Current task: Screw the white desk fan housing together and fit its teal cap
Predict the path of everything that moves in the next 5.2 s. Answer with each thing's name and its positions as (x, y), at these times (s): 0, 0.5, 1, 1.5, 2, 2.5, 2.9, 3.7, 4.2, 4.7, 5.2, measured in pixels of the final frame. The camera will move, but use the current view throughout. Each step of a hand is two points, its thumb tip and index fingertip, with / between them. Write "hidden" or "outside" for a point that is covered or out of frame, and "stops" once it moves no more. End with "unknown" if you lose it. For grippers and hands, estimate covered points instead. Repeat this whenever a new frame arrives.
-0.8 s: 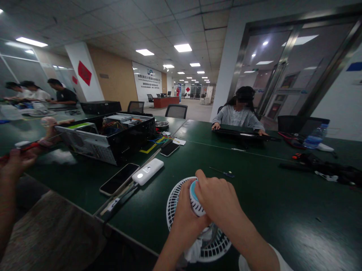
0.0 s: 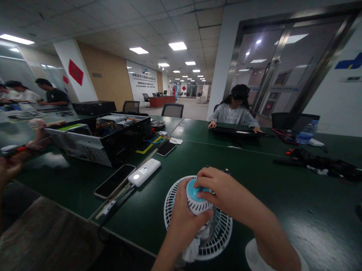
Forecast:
right hand: (199, 191)/(192, 190) (194, 178)/(194, 175) (204, 192)/(188, 191) (196, 192)/(193, 192) (196, 179)/(195, 180) (203, 191)/(193, 192) (196, 183)/(194, 185) (197, 191)/(195, 189) (202, 182)/(196, 179) (199, 178)/(197, 180) (201, 192)/(195, 189)

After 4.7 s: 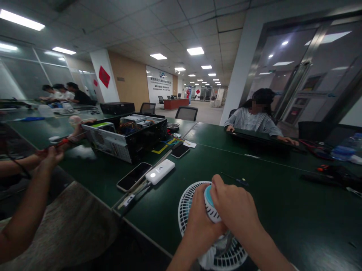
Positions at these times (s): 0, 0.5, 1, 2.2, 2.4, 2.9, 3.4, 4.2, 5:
white desk fan: (213, 225) (212, 224) (210, 223) (209, 222) (210, 223) (210, 224) (250, 242) outside (361, 222)
round teal cap: (210, 196) (214, 196) (215, 197) (217, 196) (217, 197) (219, 197) (288, 220) hidden outside
left hand: (229, 221)/(214, 185) (225, 219)/(213, 185) (227, 219)/(214, 186) (226, 219)/(212, 185) (226, 220)/(213, 186) (189, 198)/(180, 188) (227, 220)/(215, 210) outside (358, 217)/(345, 199)
right hand: (217, 185)/(215, 187) (220, 199)/(214, 195) (215, 186)/(214, 183) (225, 203)/(219, 199) (219, 198)/(217, 197) (218, 191)/(226, 200) (293, 222)/(294, 228) outside outside

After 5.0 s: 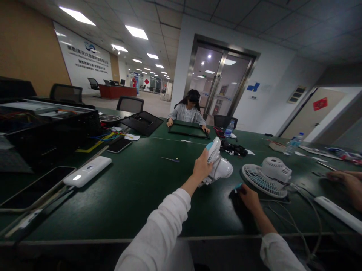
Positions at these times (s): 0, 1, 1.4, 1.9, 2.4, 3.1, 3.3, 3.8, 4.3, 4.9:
white desk fan: (216, 163) (179, 171) (153, 195) (145, 192) (147, 192) (145, 195) (144, 196) (143, 198) (144, 196) (145, 194)
round teal cap: (238, 188) (221, 187) (193, 190) stops
left hand: (215, 161)/(213, 154) (165, 162)/(164, 160) (136, 184)/(136, 184) (147, 176)/(141, 160) (156, 177)/(150, 163) (156, 183)/(147, 165) (154, 186)/(148, 166) stops
right hand: (236, 190)/(237, 187) (219, 186)/(219, 181) (193, 191)/(194, 188) (214, 175)/(216, 171) (199, 176)/(200, 171) (190, 174)/(190, 171) (190, 174)/(190, 172) (187, 175)/(188, 173) (186, 176)/(188, 175) (151, 177)/(148, 179)

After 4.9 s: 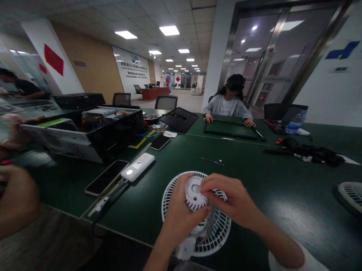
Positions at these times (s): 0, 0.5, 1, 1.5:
right hand: (206, 193)/(202, 195) (195, 199)/(195, 204) (225, 164)/(218, 163) (217, 163)/(219, 159)

